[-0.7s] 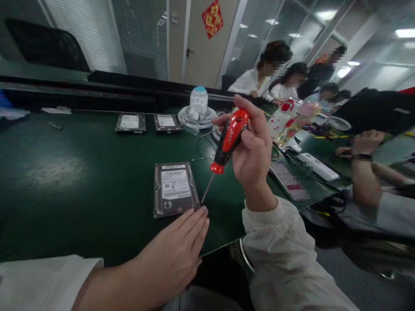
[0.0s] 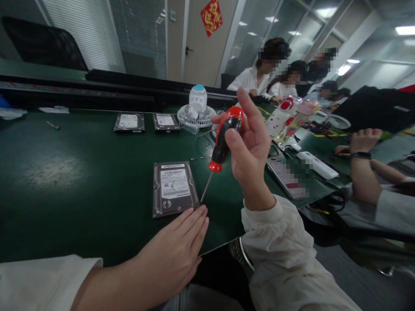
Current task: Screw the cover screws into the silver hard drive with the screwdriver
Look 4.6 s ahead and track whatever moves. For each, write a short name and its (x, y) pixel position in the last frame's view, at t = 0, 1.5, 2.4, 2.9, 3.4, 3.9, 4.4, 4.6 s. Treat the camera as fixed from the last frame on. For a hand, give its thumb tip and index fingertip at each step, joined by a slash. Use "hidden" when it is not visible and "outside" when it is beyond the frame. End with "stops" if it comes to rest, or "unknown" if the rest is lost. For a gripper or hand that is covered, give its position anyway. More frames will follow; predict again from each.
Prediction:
right hand: (231, 134)/(235, 94) (229, 137)/(235, 101) (226, 139)/(237, 107) (231, 138)/(236, 101) (232, 134)/(236, 96) (241, 133)/(237, 97) (239, 132)/(238, 93) (239, 133)/(242, 106)

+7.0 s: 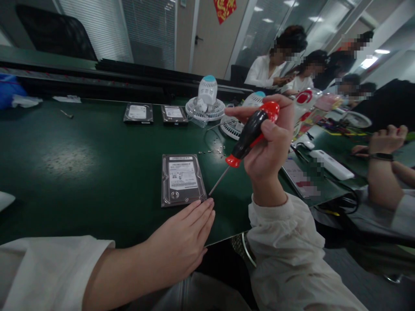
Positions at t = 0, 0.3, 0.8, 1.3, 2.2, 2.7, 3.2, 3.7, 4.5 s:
right hand: (259, 124)/(263, 105) (267, 127)/(262, 102) (260, 126)/(270, 95) unknown

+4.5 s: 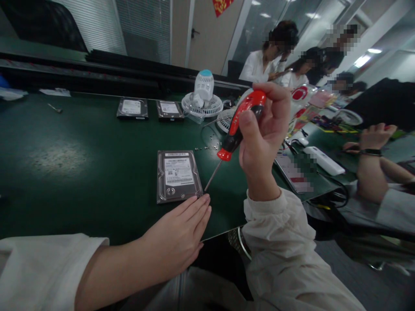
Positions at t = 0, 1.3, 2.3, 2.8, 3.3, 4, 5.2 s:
right hand: (246, 117)/(257, 87) (241, 115)/(258, 95) (244, 117)/(255, 86) (245, 115)/(254, 79) (252, 114)/(250, 81) (254, 114)/(251, 86) (246, 114)/(256, 98)

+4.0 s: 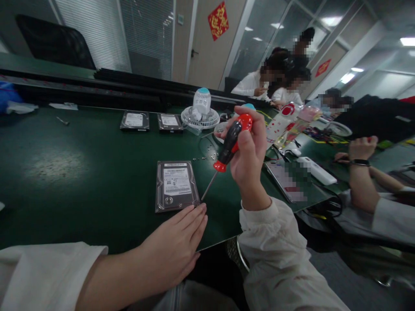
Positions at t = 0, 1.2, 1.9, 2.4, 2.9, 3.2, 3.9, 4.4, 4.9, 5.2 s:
right hand: (241, 133)/(239, 110) (235, 133)/(244, 120) (243, 134)/(244, 118) (235, 135)/(240, 113) (237, 129)/(235, 108) (243, 129)/(236, 109) (230, 133)/(237, 105) (232, 133)/(240, 112) (229, 133)/(242, 118) (241, 131)/(238, 106)

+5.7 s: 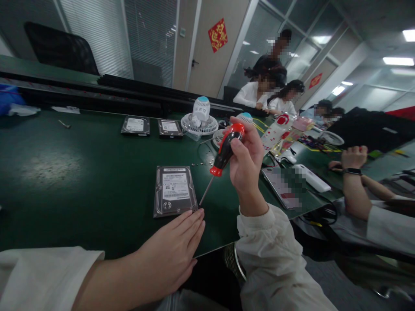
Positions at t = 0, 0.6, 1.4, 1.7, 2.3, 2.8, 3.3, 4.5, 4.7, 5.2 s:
right hand: (232, 140)/(233, 121) (237, 137)/(235, 122) (233, 138)/(231, 119) (231, 140)/(238, 130) (236, 140)/(238, 119) (238, 137)/(236, 116) (243, 139)/(234, 118) (238, 137)/(236, 124) (236, 138)/(233, 121) (236, 138)/(241, 134)

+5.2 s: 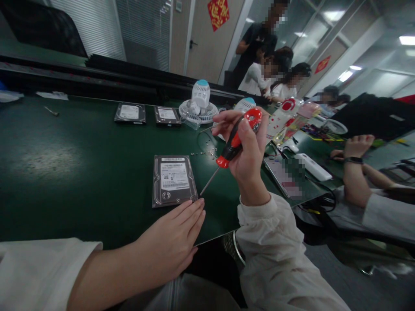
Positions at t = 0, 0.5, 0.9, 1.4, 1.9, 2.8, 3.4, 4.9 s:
red and black screwdriver: (231, 147) (224, 143) (223, 143) (226, 144) (229, 145) (224, 143) stops
right hand: (241, 121)/(245, 117) (247, 120)/(239, 105) (242, 120)/(236, 106) (241, 119)/(240, 116) (244, 118)/(242, 116) (234, 123)/(243, 104) (241, 118)/(238, 103) (244, 119)/(233, 111)

